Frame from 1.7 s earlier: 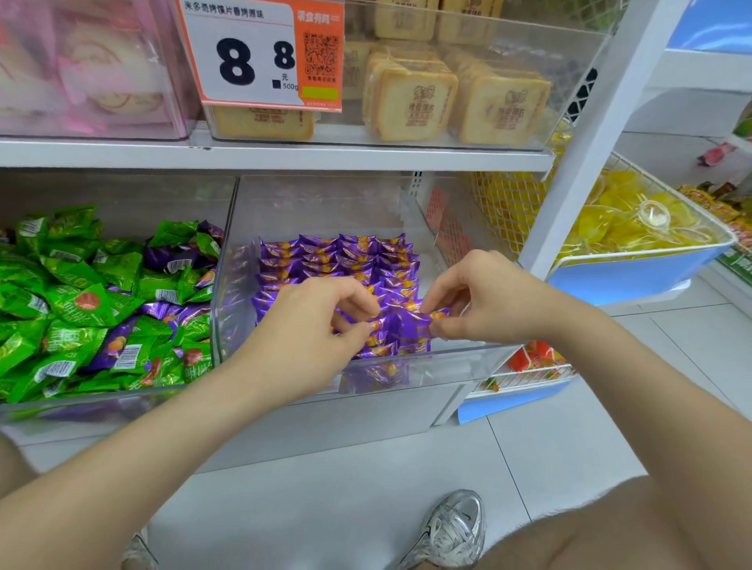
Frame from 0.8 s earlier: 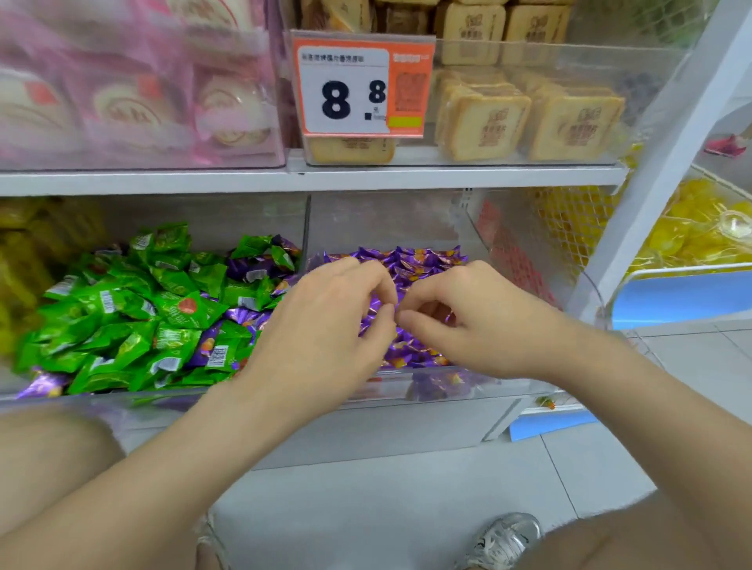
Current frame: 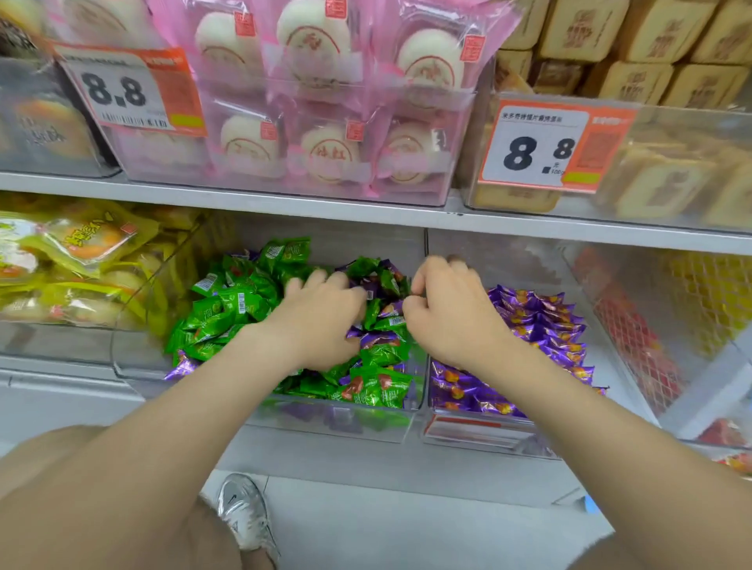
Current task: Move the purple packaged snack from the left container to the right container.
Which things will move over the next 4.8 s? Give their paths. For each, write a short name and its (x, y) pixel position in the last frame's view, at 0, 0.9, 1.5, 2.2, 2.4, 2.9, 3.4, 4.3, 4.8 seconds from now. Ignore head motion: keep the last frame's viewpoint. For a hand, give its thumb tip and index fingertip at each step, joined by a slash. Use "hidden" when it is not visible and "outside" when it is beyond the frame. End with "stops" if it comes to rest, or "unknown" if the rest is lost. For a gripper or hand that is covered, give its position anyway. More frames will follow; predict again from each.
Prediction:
purple wrapped snack: hidden (398, 317) (418, 282) (561, 333) (593, 351) (597, 409) (593, 407) (597, 420) (597, 420)
purple wrapped snack: hidden hidden (373, 301) (511, 355) (515, 363) (533, 380) (539, 384) (574, 350) (591, 290)
left hand: (357, 337)/(356, 316) (393, 318)/(388, 312) (409, 315)/(418, 270) (538, 326)/(535, 327) (543, 339)/(551, 341) (544, 371)/(569, 374) (534, 367)/(572, 364) (582, 370)/(577, 350) (594, 300)/(593, 283)
right hand: (418, 302)/(416, 295) (422, 303)/(434, 297) (424, 279)/(422, 277) (549, 349)/(545, 326) (591, 362)/(591, 347) (620, 425)/(607, 425) (607, 423)/(623, 419) (606, 350)/(607, 340) (717, 315)/(713, 320)

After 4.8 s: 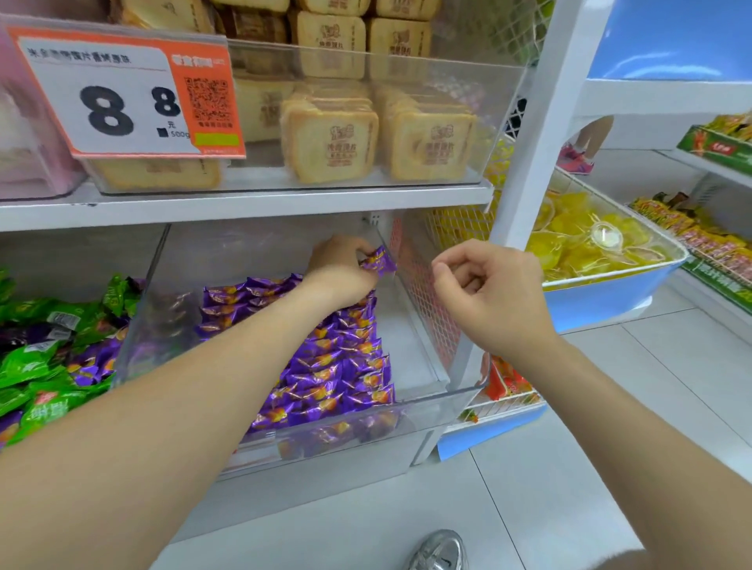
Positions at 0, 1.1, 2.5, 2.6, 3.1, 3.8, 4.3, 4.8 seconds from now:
purple wrapped snack: (376, 261) (389, 276) (376, 276) stops
purple wrapped snack: hidden hidden (132, 360) (118, 361) (53, 311) (208, 259) (329, 288) (385, 275)
purple wrapped snack: hidden hidden hidden hidden (36, 350) (191, 341) (409, 275) (421, 295)
left hand: (375, 271)/(375, 254) (367, 259)/(370, 260) (129, 368)/(140, 357) (111, 366)/(123, 360) (65, 294)/(78, 283) (194, 267)/(207, 276) (310, 287)/(314, 282) (381, 275)/(382, 272)
right hand: (443, 267)/(439, 273) (429, 267)/(427, 274) (156, 381)/(156, 365) (160, 366)/(159, 356) (21, 369)/(58, 281) (171, 328)/(218, 302) (405, 279)/(405, 279) (409, 297)/(418, 293)

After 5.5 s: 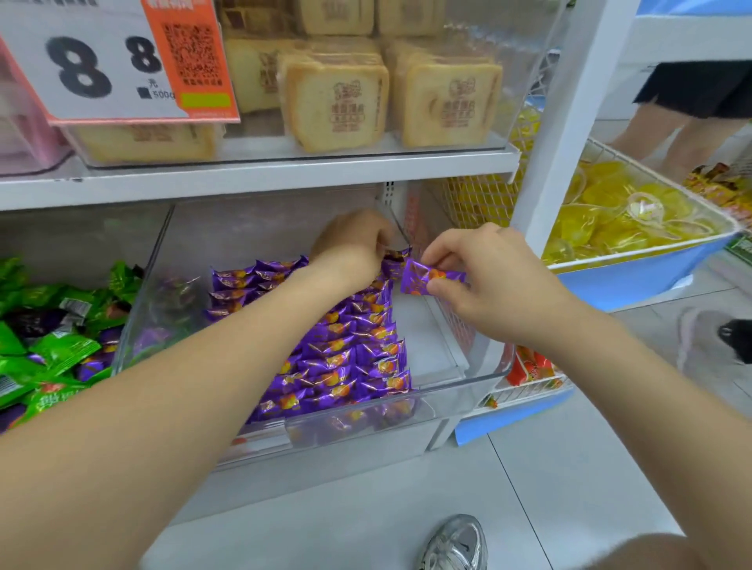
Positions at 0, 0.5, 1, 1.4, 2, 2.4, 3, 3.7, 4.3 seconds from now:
purple wrapped snack: (395, 261) hidden hidden hidden hidden (380, 272) stops
purple wrapped snack: (430, 279) (388, 267) (410, 273) (408, 275) (395, 281) (384, 285) stops
left hand: (373, 254)/(390, 246) (376, 266)/(382, 256) (405, 273)/(409, 267) (394, 272)/(395, 266) (282, 306)/(280, 306) (73, 322)/(99, 288) (119, 293)/(89, 292) (136, 361)/(168, 265) (128, 344)/(145, 293)
right hand: (424, 284)/(422, 264) (440, 241)/(434, 229) (461, 227)/(447, 221) (446, 243)/(433, 240) (314, 345)/(307, 327) (126, 354)/(127, 345) (148, 334)/(163, 340) (152, 348)/(168, 341) (162, 347)/(177, 338)

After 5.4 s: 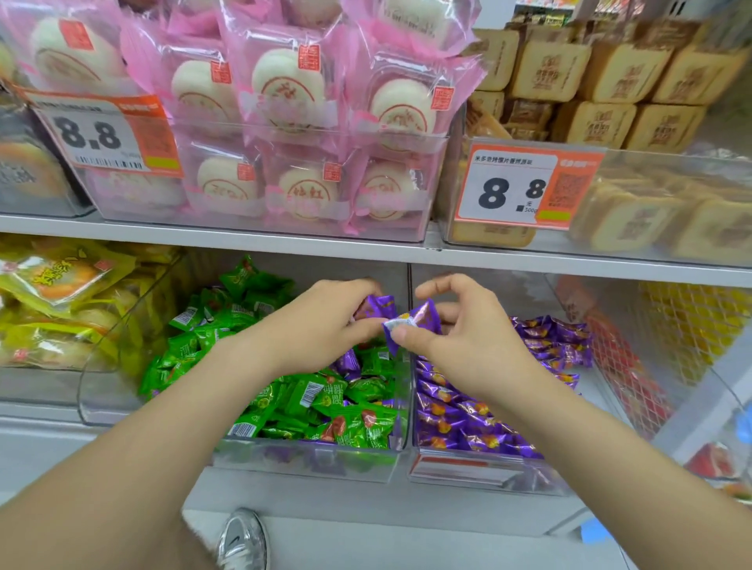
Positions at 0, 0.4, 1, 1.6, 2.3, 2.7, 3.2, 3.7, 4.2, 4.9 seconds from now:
purple wrapped snack: (411, 323) (449, 328) (599, 332) (650, 327) (605, 361) (593, 365) (617, 372) (652, 383) hidden hidden
purple wrapped snack: (378, 309) (439, 347) (583, 317) (642, 328) hidden hidden (665, 363) (665, 364) (623, 383) (618, 377)
purple wrapped snack: hidden hidden (560, 327) (612, 324) hidden hidden (631, 355) (625, 352) hidden hidden
left hand: (387, 322)/(374, 313) (475, 357)/(468, 328) (586, 328)/(582, 327) (645, 347)/(625, 329) (598, 361)/(580, 350) (570, 355)/(569, 347) (647, 385)/(645, 315) (643, 373)/(632, 365) (604, 381)/(595, 371) (592, 366)/(590, 359)
right hand: (390, 329)/(419, 300) (463, 330)/(460, 335) (597, 359)/(606, 324) (637, 349)/(620, 344) (717, 352)/(703, 355) (711, 350)/(698, 356) (667, 346)/(660, 338) (659, 352)/(651, 357) (687, 338)/(675, 342) (688, 339)/(673, 342)

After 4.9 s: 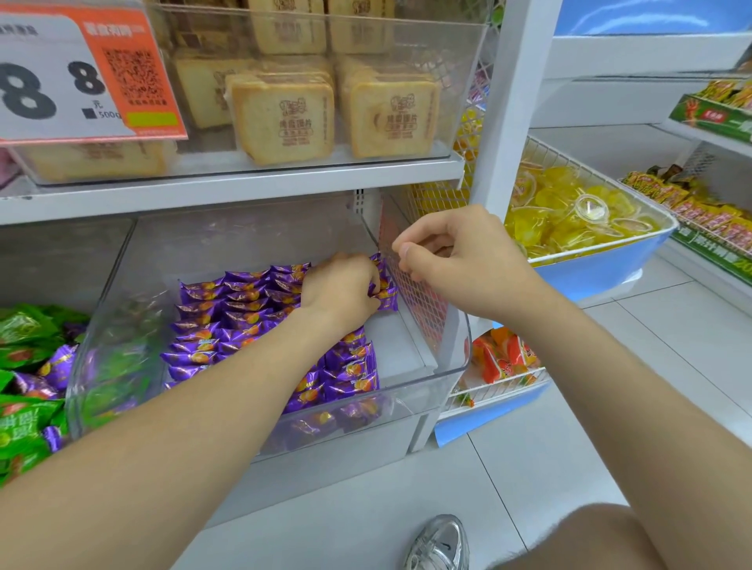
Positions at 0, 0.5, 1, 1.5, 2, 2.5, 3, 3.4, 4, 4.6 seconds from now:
purple wrapped snack: hidden (364, 277) (379, 283) (389, 272) (393, 310) (390, 311) (384, 314) stops
left hand: (376, 295)/(374, 288) (368, 301)/(358, 255) (375, 289)/(375, 273) (382, 285)/(391, 270) (382, 312)/(378, 301) (376, 306)/(366, 302) (280, 295)/(292, 301) outside outside outside
right hand: (410, 245)/(398, 251) (406, 249)/(392, 249) (393, 274)/(394, 273) (392, 272)/(405, 276) (413, 252)/(406, 250) (412, 256)/(404, 256) (309, 320)/(298, 321) (104, 367)/(72, 387) outside outside/(32, 374)

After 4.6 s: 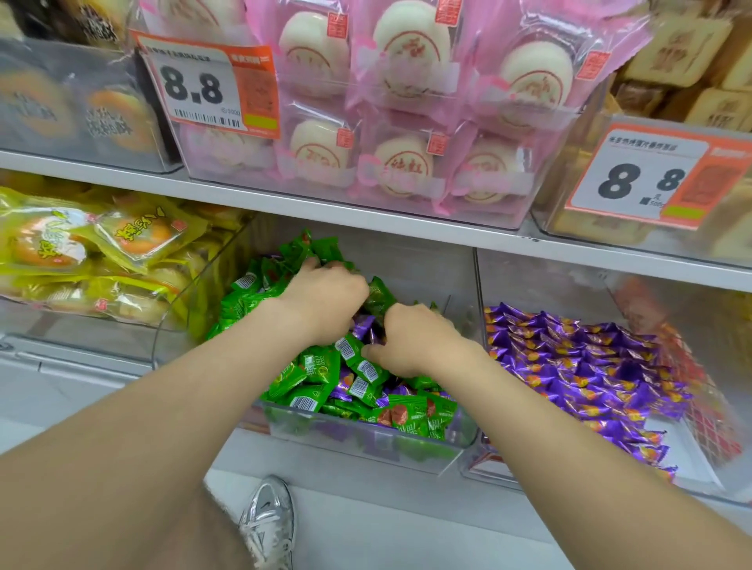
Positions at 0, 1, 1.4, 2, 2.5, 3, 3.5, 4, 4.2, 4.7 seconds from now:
purple wrapped snack: hidden (430, 300) (490, 322) (670, 382) (704, 403) (686, 418) outside stops
purple wrapped snack: (363, 326) (401, 311) (426, 301) (607, 344) (682, 373) (701, 374) (726, 375) (740, 368) (738, 371) (731, 420)
left hand: (349, 316)/(352, 304) (437, 296)/(440, 306) (457, 311)/(447, 333) (672, 390)/(651, 372) (704, 399)/(693, 392) (679, 407)/(674, 402) outside outside outside/(747, 390) (742, 425)/(706, 421)
right hand: (364, 349)/(398, 342) (424, 328)/(435, 307) (502, 333)/(493, 282) (656, 393)/(679, 346) outside outside outside outside outside outside

